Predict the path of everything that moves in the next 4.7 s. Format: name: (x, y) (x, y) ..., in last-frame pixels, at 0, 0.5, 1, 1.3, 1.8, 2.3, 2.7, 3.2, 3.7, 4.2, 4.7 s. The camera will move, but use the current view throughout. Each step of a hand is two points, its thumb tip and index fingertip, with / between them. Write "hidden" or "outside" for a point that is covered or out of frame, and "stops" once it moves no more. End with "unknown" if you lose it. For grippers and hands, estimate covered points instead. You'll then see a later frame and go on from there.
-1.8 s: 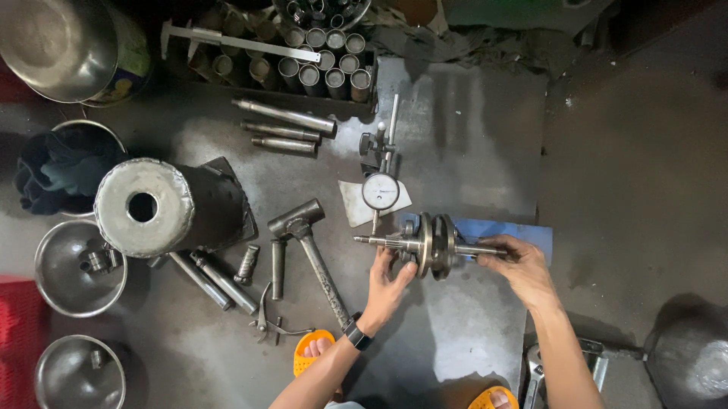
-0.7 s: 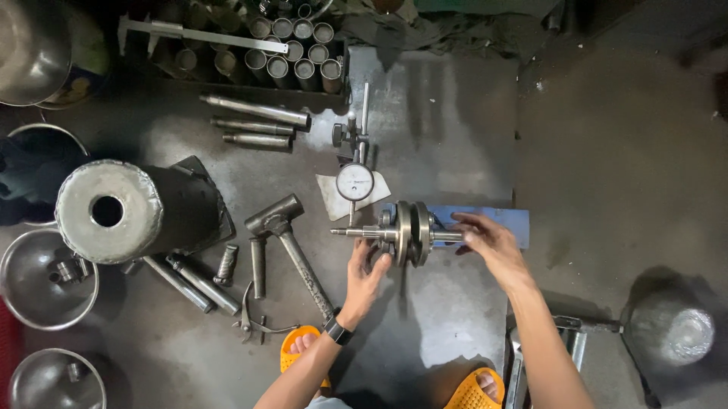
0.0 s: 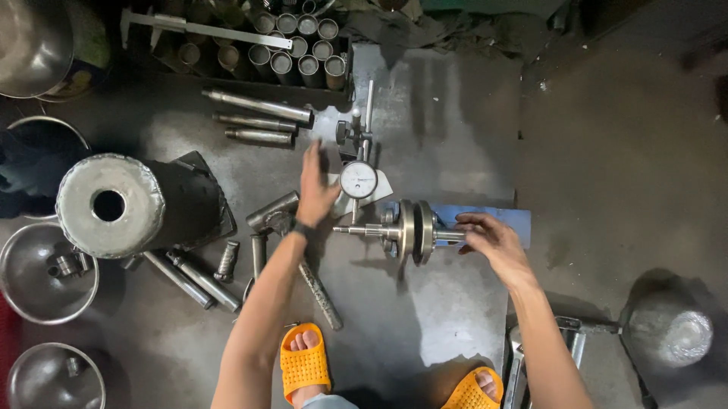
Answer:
left hand: (339, 174)/(314, 138) (336, 160)/(345, 123) (350, 163)/(349, 123) (353, 165)/(351, 122) (347, 162)/(352, 122) (359, 166)/(352, 122) stops
right hand: (464, 238)/(459, 220) (476, 224)/(458, 225) (480, 227)/(462, 233) (482, 227)/(466, 235) (478, 224)/(466, 236) (464, 244)/(466, 239) (473, 231)/(463, 225) (467, 238)/(464, 240) (472, 233)/(463, 229) (466, 244)/(466, 242) (466, 235)/(461, 225)

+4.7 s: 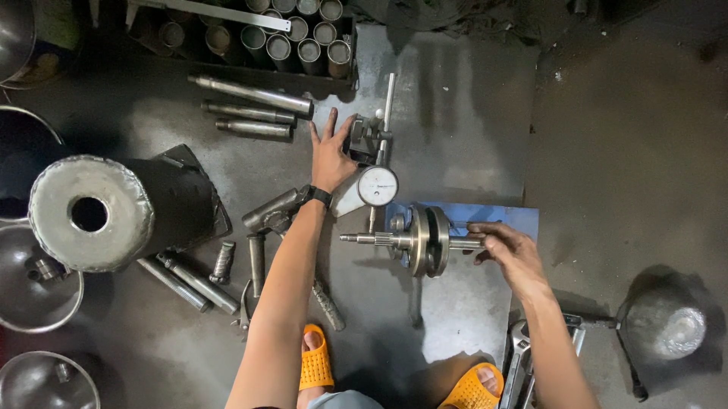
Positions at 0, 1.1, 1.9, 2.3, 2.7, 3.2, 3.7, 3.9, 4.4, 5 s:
steel crankshaft with connecting rod: (428, 241) (426, 239) (424, 237) (426, 241) (451, 301) (456, 272) (79, 407) (40, 403) (76, 310) (92, 300)
metal-handled hammer: (296, 250) (296, 250) (296, 250) (296, 250) (296, 250) (296, 250) (296, 250) (296, 250) (299, 246) (49, 312)
left hand: (358, 158)/(354, 115) (351, 207)/(337, 180) (376, 268)/(376, 254) (380, 251)/(380, 241) (402, 308)/(401, 302) (404, 275)/(437, 248) outside/(75, 396) outside (29, 335)/(72, 312) (53, 319)/(96, 311)
right hand: (480, 240)/(474, 228) (473, 256)/(476, 235) (471, 250)/(472, 234) (467, 240)/(463, 202) (474, 284)/(469, 238) (385, 350)/(353, 296) (136, 289)/(136, 214) (260, 229)/(274, 183) (269, 223)/(276, 202) (29, 310)/(40, 299)

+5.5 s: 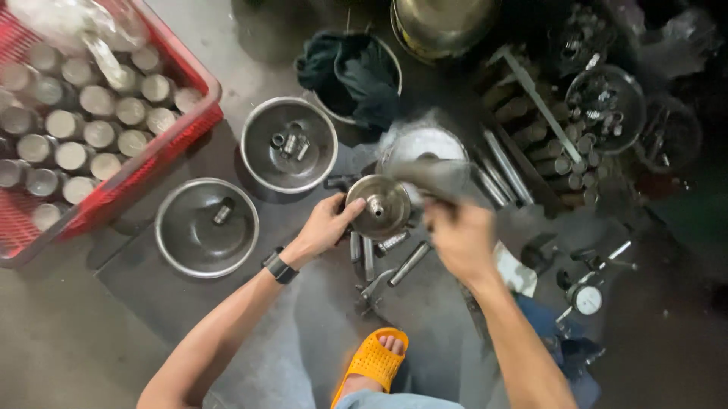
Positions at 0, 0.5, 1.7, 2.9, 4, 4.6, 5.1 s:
steel crankshaft with connecting rod: (379, 207) (335, 272) (629, 403) (558, 347) stops
metal-handled hammer: (446, 207) (474, 266) (453, 266) stops
left hand: (357, 204)/(352, 217) (315, 271)/(324, 280) (595, 366)/(604, 362) (526, 331)/(525, 317) (549, 349)/(540, 321) stops
right hand: (439, 197)/(437, 197) (474, 244)/(494, 225) outside (588, 379)/(588, 366) (576, 379)/(579, 365) stops

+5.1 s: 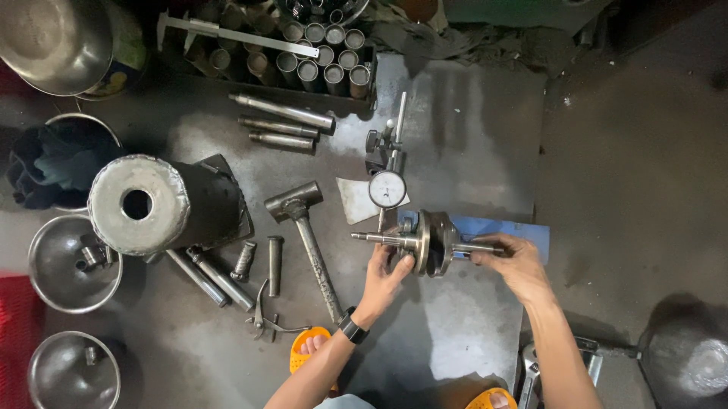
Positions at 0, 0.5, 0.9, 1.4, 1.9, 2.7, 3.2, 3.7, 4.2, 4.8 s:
steel crankshaft with connecting rod: (432, 243) (432, 244) (432, 242) (430, 244) (457, 300) (451, 268) (444, 253) (438, 243) (438, 240) (437, 249)
left hand: (411, 259)/(404, 230) (411, 259)/(403, 230) (411, 258)/(403, 232) (408, 256)/(402, 233) (329, 268)/(328, 248) (392, 254)/(399, 225) (397, 257)/(397, 250) (394, 247)/(393, 248) (362, 214)/(355, 184) (381, 166)/(379, 129)
right hand: (473, 260)/(475, 244) (480, 244)/(474, 249) (474, 258)/(478, 225) (430, 247)/(444, 205) (472, 291)/(469, 276) (504, 306)/(501, 282) (493, 266)/(491, 248) (481, 257)/(478, 243) (487, 254)/(484, 231) (480, 249)/(478, 257)

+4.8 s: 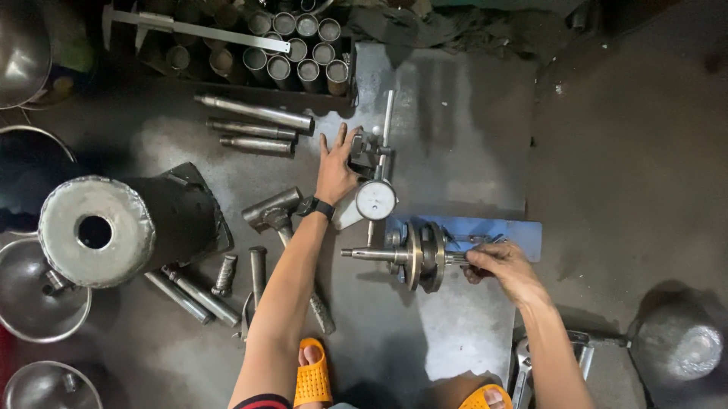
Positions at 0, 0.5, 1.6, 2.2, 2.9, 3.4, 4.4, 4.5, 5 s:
left hand: (363, 168)/(359, 128) (364, 171)/(359, 129) (365, 172)/(358, 129) (367, 172)/(359, 129) (368, 172)/(359, 129) (365, 174)/(360, 129) (361, 201)/(341, 160) (357, 225)/(344, 199) (373, 275)/(376, 282)
right hand: (469, 255)/(467, 263) (467, 264)/(468, 263) (467, 262)/(466, 254) (467, 268)/(467, 258) (467, 272)/(467, 252) (466, 270)/(466, 254) (470, 261)/(466, 256) (468, 263)/(466, 259) (476, 278)/(471, 266)

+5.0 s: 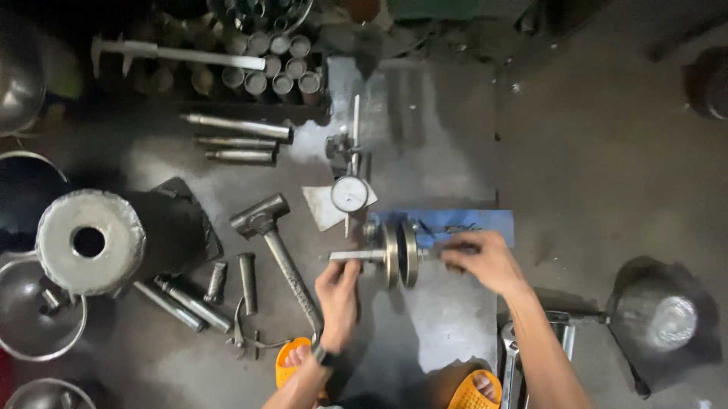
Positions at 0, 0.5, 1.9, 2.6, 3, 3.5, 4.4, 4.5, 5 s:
steel crankshaft with connecting rod: (399, 253) (557, 318) outside (435, 267) (415, 256) (410, 249) stops
left hand: (355, 265)/(358, 272) (594, 276)/(602, 285) (640, 370)/(628, 355) (384, 277)/(383, 267) (374, 267)/(373, 259) (369, 259)/(368, 253) (390, 269)/(374, 237) stops
right hand: (449, 259)/(445, 249) (587, 294)/(523, 269) (727, 353)/outside (486, 280)/(482, 257) (459, 265)/(454, 245) (445, 256)/(442, 238) (452, 256)/(451, 249) (451, 259)/(450, 248) (453, 249)/(452, 252)

